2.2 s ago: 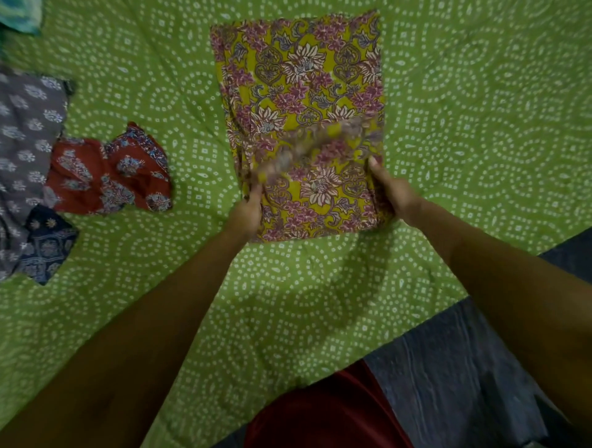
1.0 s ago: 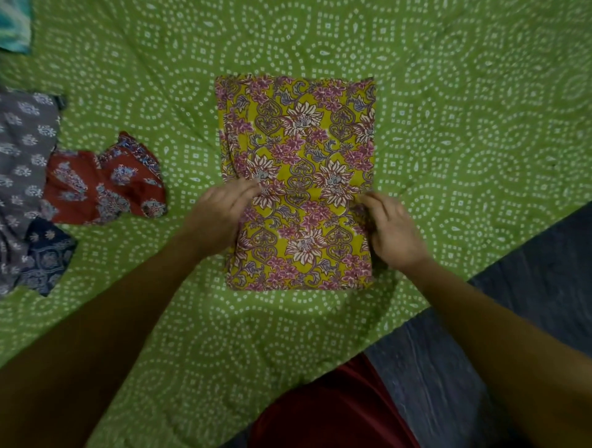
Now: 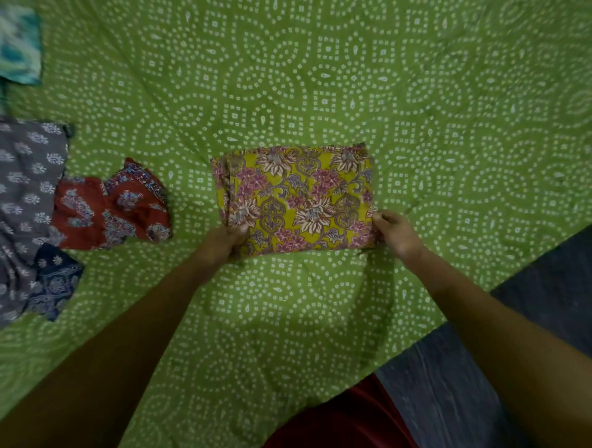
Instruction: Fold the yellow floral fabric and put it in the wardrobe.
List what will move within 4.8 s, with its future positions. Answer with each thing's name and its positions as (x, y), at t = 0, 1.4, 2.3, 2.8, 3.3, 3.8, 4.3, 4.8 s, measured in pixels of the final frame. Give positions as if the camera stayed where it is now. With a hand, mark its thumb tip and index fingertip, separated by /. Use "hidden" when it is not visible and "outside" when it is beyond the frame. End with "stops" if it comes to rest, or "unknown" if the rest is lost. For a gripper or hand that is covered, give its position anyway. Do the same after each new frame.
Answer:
left hand: (249, 224)/(251, 241) (277, 188)/(247, 160) (327, 415)/(329, 429) unknown
right hand: (369, 208)/(365, 220) (321, 183)/(343, 156) unknown

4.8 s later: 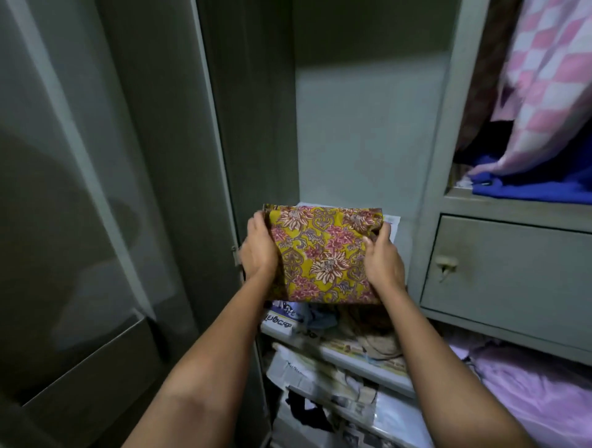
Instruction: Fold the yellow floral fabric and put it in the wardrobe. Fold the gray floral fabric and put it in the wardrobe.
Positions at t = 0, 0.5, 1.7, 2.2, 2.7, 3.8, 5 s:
yellow floral fabric: (324, 254) (332, 217) (330, 233) (330, 233) (330, 233) hidden hidden
left hand: (264, 226)/(264, 212) (293, 189)/(295, 180) (310, 203)/(293, 202) (297, 225)/(302, 231) (405, 299)/(425, 296) unknown
right hand: (370, 235)/(380, 229) (371, 204)/(379, 206) (363, 223)/(394, 232) (371, 252)/(379, 265) outside unknown

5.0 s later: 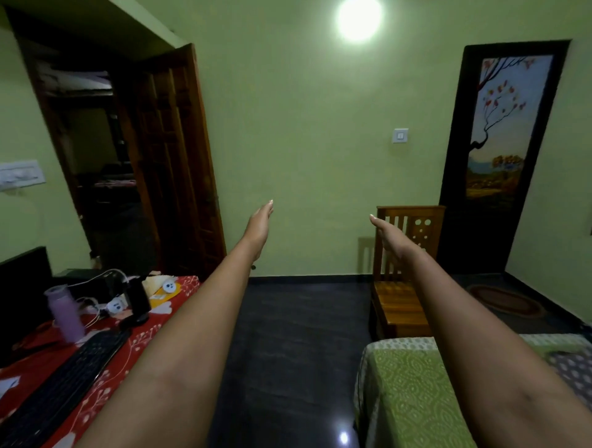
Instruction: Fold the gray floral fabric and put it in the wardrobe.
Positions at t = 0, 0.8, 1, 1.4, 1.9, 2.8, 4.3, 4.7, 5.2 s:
gray floral fabric: (575, 371) (575, 371) (575, 371) (575, 371) (575, 371) outside outside (547, 291) (556, 308)
left hand: (273, 202)/(272, 202) (393, 172)/(394, 175) (445, 171)/(450, 174) (524, 167)/(534, 172) (560, 235)/(564, 242) (529, 395)/(552, 390) (535, 264)/(543, 270) (569, 235)/(566, 237) (588, 228)/(585, 229)
right hand: (369, 218)/(372, 221) (445, 183)/(451, 189) (510, 189)/(523, 198) outside outside (566, 413)/(562, 415) outside (583, 254)/(576, 251) (563, 242)/(562, 255)

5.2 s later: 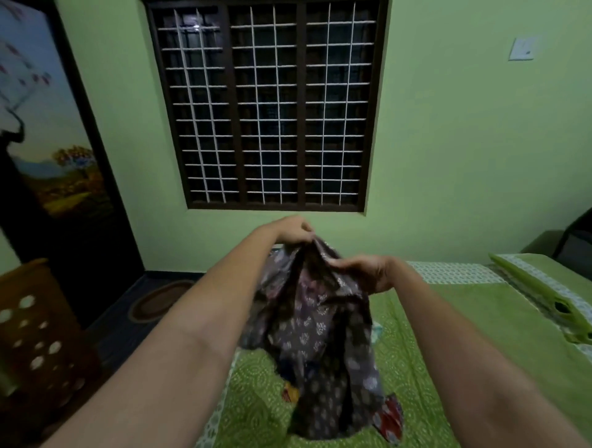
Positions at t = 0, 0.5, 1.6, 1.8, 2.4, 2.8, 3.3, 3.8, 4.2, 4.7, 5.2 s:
gray floral fabric: (319, 333) (322, 323) (285, 343) (289, 326) (295, 317) (284, 333) (296, 335) (294, 354) (295, 355) (308, 300) (303, 278)
left hand: (308, 238)/(312, 242) (271, 231)/(251, 249) (245, 267)/(232, 276) (230, 265)/(226, 276) (209, 242)/(215, 254) (211, 246)/(211, 255) (216, 266)/(216, 279) (235, 293)/(231, 298) (229, 300)/(225, 297) (229, 230)/(227, 233) (303, 154)/(306, 154)
right hand: (324, 273)/(320, 286) (314, 242)/(305, 246) (352, 275)/(354, 280) (348, 282)/(349, 288) (378, 256)/(372, 260) (356, 271)/(365, 271) (366, 275)/(361, 286) (362, 306)/(367, 310) (370, 306)/(379, 309) (395, 233)/(399, 237) (329, 154)/(330, 156)

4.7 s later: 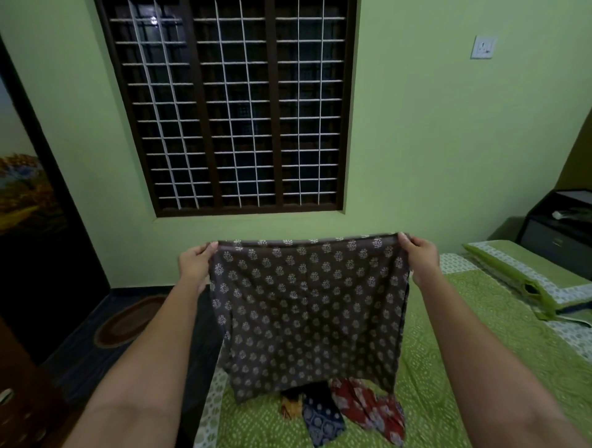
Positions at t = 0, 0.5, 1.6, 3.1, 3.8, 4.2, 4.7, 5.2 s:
gray floral fabric: (311, 312) (320, 296) (318, 294) (284, 327) (320, 320) (409, 382) outside (544, 444)
left hand: (217, 243)/(214, 246) (317, 155)/(315, 155) (325, 182)/(333, 174) (246, 237)/(245, 240) (285, 250)/(286, 252) (370, 290)/(373, 292) (535, 375)/(535, 368) (494, 323)/(499, 324)
right hand: (397, 234)/(399, 237) (344, 154)/(341, 157) (327, 178)/(327, 178) (320, 268)/(324, 264) (386, 254)/(388, 258) (500, 341)/(524, 342) outside outside

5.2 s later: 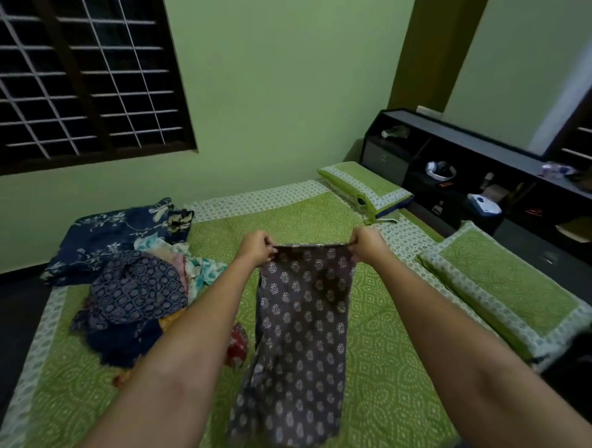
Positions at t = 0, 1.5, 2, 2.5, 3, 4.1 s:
gray floral fabric: (298, 342) (312, 302) (313, 305) (315, 362) stops
left hand: (269, 249)/(271, 249) (294, 369)/(302, 364) (297, 368)/(302, 366) outside (311, 352)/(300, 336) (316, 431)/(310, 410)
right hand: (356, 245)/(353, 246) (342, 372)/(339, 368) (337, 370)/(336, 369) outside (326, 365)/(333, 352) (326, 405)/(331, 390)

